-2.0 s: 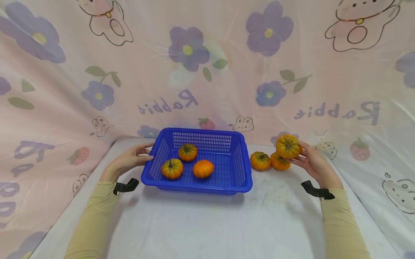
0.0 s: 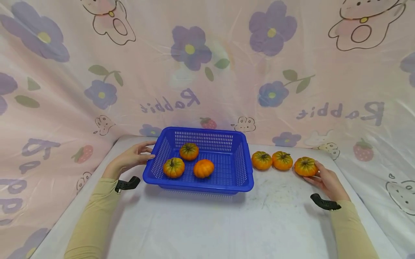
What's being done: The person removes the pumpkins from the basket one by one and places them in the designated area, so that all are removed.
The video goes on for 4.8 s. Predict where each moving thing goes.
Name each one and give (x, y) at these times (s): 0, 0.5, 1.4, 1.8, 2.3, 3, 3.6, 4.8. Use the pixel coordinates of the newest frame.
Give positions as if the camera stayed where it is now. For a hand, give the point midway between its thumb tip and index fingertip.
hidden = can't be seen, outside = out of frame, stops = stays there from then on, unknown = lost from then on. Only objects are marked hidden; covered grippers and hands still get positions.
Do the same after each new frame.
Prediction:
right hand: (319, 165) (318, 165) (322, 165) (317, 164) (316, 166) (325, 161) (314, 138) (241, 137)

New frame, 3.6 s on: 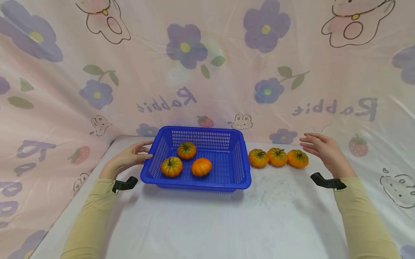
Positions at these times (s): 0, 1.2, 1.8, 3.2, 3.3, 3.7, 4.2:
right hand: (309, 135) (238, 134) (216, 153) (204, 166) (204, 166) (205, 167) (207, 169)

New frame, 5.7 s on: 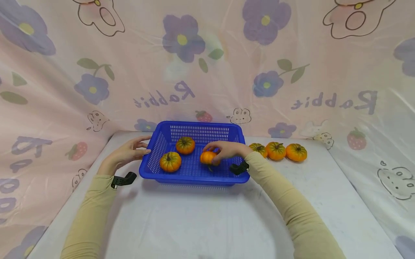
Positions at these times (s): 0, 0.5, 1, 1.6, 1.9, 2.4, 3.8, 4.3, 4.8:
small orange pumpkin: (209, 158) (211, 157) (213, 155) (212, 148) (219, 145) (239, 139) (274, 161) (268, 171) (264, 173)
right hand: (209, 158) (210, 153) (212, 152) (213, 145) (222, 140) (245, 133) (285, 159) (279, 166) (275, 168)

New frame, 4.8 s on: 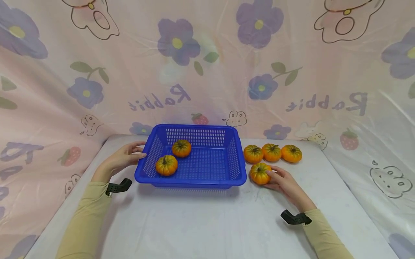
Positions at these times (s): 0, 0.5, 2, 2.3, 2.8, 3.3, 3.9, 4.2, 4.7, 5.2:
right hand: (271, 169) (272, 172) (277, 166) (276, 156) (255, 143) (225, 139) (199, 143) (190, 148) (180, 150) (176, 152)

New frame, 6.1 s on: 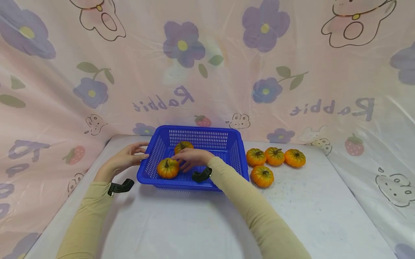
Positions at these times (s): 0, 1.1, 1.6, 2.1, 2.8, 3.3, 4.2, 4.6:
small orange pumpkin: (168, 168) (166, 173) (167, 173) (168, 173) (175, 160) (183, 152) (214, 153) (234, 152)
right hand: (173, 160) (171, 169) (172, 170) (170, 169) (179, 154) (189, 146) (222, 148) (244, 146)

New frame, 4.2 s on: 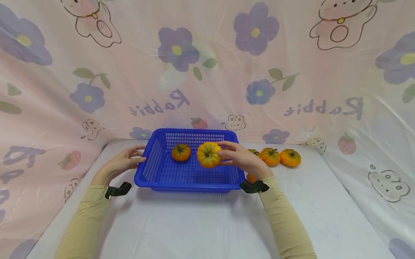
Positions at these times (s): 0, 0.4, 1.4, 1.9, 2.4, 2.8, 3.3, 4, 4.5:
small orange pumpkin: (209, 155) (230, 153) (274, 158) (283, 167) (282, 172) (280, 174) stops
right hand: (217, 149) (239, 147) (287, 156) (297, 164) (295, 169) (293, 171) (296, 169) (285, 142) (253, 132)

